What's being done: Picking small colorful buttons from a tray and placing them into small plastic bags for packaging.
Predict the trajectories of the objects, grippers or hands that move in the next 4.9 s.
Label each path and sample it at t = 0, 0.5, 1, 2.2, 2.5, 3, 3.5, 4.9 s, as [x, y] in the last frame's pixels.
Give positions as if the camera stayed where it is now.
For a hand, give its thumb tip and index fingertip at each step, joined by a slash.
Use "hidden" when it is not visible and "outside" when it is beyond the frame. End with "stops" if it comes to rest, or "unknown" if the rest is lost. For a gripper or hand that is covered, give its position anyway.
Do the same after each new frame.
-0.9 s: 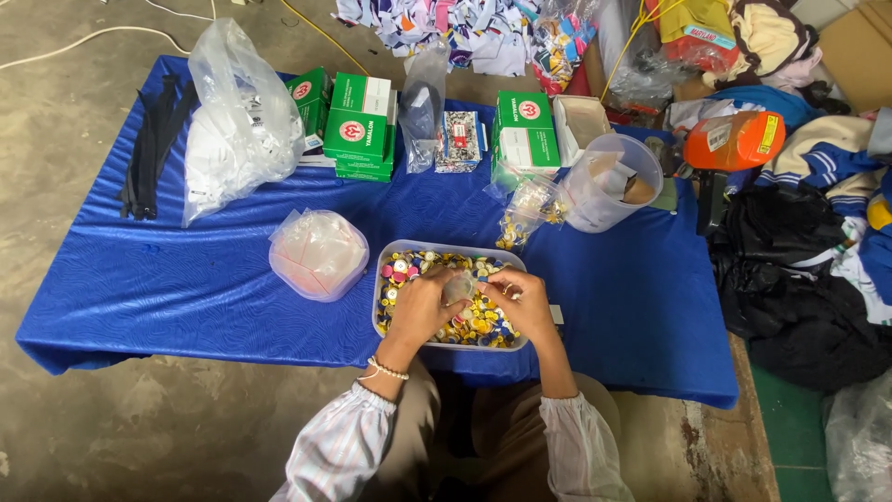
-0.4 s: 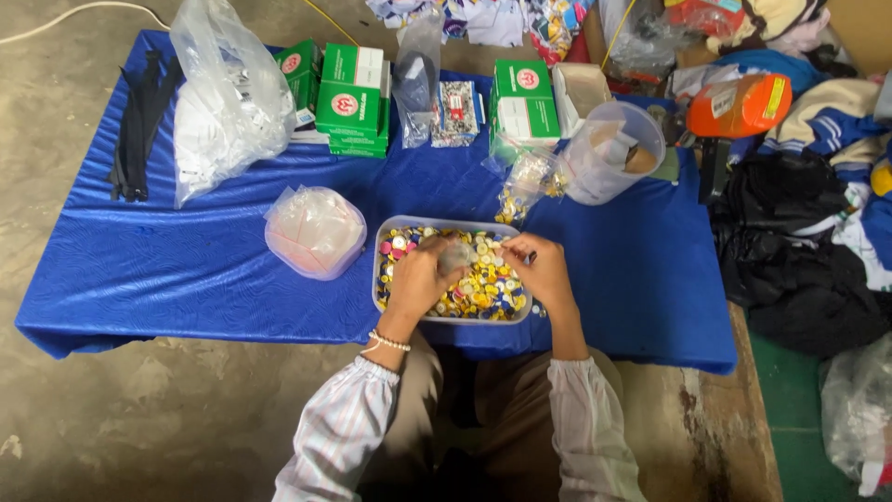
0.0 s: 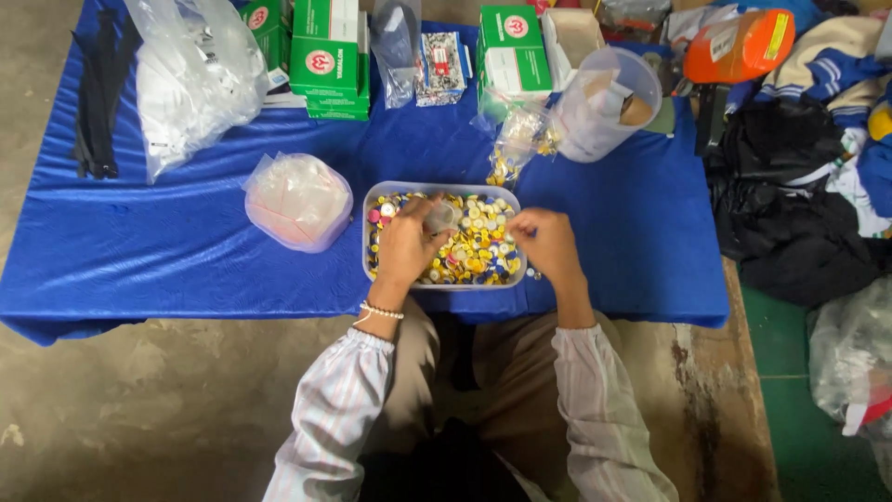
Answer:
small clear plastic bag: [440, 218] [441, 218] [420, 203] [408, 201] [410, 202] [418, 206] stops
left hand: [452, 238]/[442, 203] [452, 236]/[443, 203] [437, 213]/[417, 182] [429, 207]/[401, 187] [431, 205]/[402, 188] [435, 218]/[411, 195] [437, 223]/[419, 198] [435, 215]/[415, 192]
right hand: [509, 232]/[504, 229] [500, 246]/[502, 249] [488, 231]/[487, 230] [477, 230]/[472, 227] [479, 215]/[477, 209] [465, 208]/[462, 208] [459, 209]/[456, 205] [449, 234]/[449, 235]

